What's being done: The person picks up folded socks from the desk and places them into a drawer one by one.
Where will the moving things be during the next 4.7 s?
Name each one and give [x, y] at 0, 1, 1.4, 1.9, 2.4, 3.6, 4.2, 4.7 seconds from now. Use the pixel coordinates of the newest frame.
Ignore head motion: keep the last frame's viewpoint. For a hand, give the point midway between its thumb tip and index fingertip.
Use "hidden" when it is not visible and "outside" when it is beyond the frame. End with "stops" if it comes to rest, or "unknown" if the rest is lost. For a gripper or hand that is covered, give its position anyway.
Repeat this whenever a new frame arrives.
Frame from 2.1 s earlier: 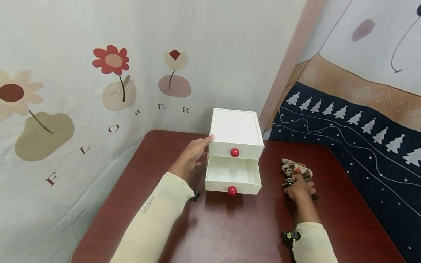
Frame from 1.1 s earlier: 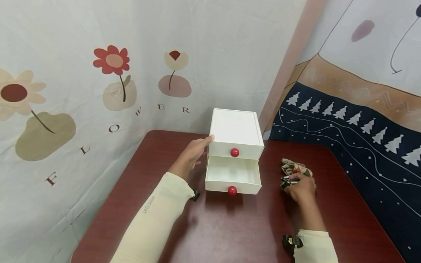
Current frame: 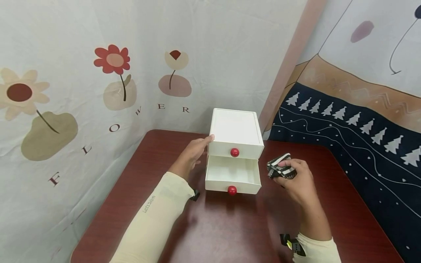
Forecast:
black and white striped folded sock: [280, 167] [252, 166] [246, 167] [239, 169] [234, 168] [231, 169] [231, 164] [231, 164]
right hand: [273, 173] [247, 173] [240, 173] [234, 174] [230, 175] [229, 178] [228, 182] [227, 190]

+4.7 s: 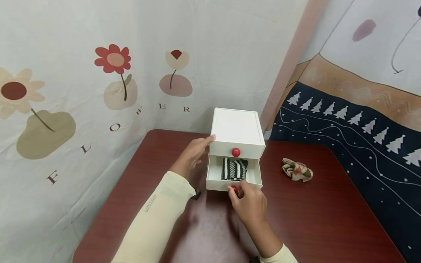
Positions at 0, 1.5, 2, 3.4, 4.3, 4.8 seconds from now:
white drawer with red knob: [234, 181] [233, 170] [233, 167] [234, 163] stops
right hand: [228, 190] [227, 177] [226, 174] [226, 165] [227, 169] [228, 181]

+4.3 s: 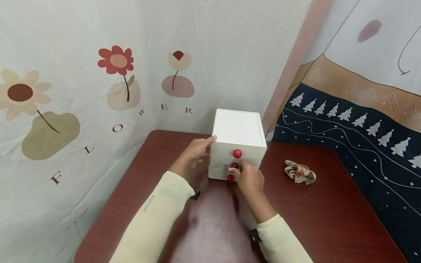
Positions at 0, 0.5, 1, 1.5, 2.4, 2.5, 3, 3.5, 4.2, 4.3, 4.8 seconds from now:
right hand: [229, 171] [229, 182] [228, 185] [228, 184] [225, 184] [226, 181] [226, 180] [226, 185] [225, 193] [224, 193] [223, 197]

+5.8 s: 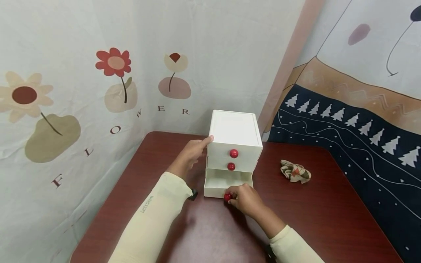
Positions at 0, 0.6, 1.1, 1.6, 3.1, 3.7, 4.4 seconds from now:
beige argyle folded sock: [295, 172] [295, 172] [295, 172] [295, 172] [288, 169] [287, 169] [279, 169]
right hand: [221, 200] [223, 205] [225, 205] [247, 187] [284, 171] [284, 170] [274, 171]

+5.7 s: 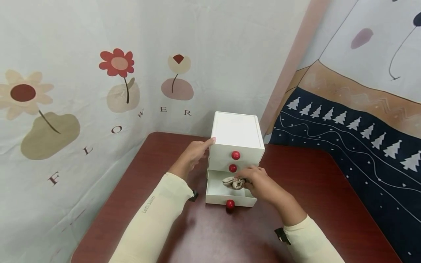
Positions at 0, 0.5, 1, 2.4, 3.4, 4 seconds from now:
beige argyle folded sock: [235, 183] [229, 184] [227, 186] [230, 181] stops
white drawer with red knob: [231, 191] [231, 191] [231, 191] [231, 193] [230, 188] [229, 182]
right hand: [233, 184] [229, 184] [227, 185] [227, 209] [226, 203] [224, 191]

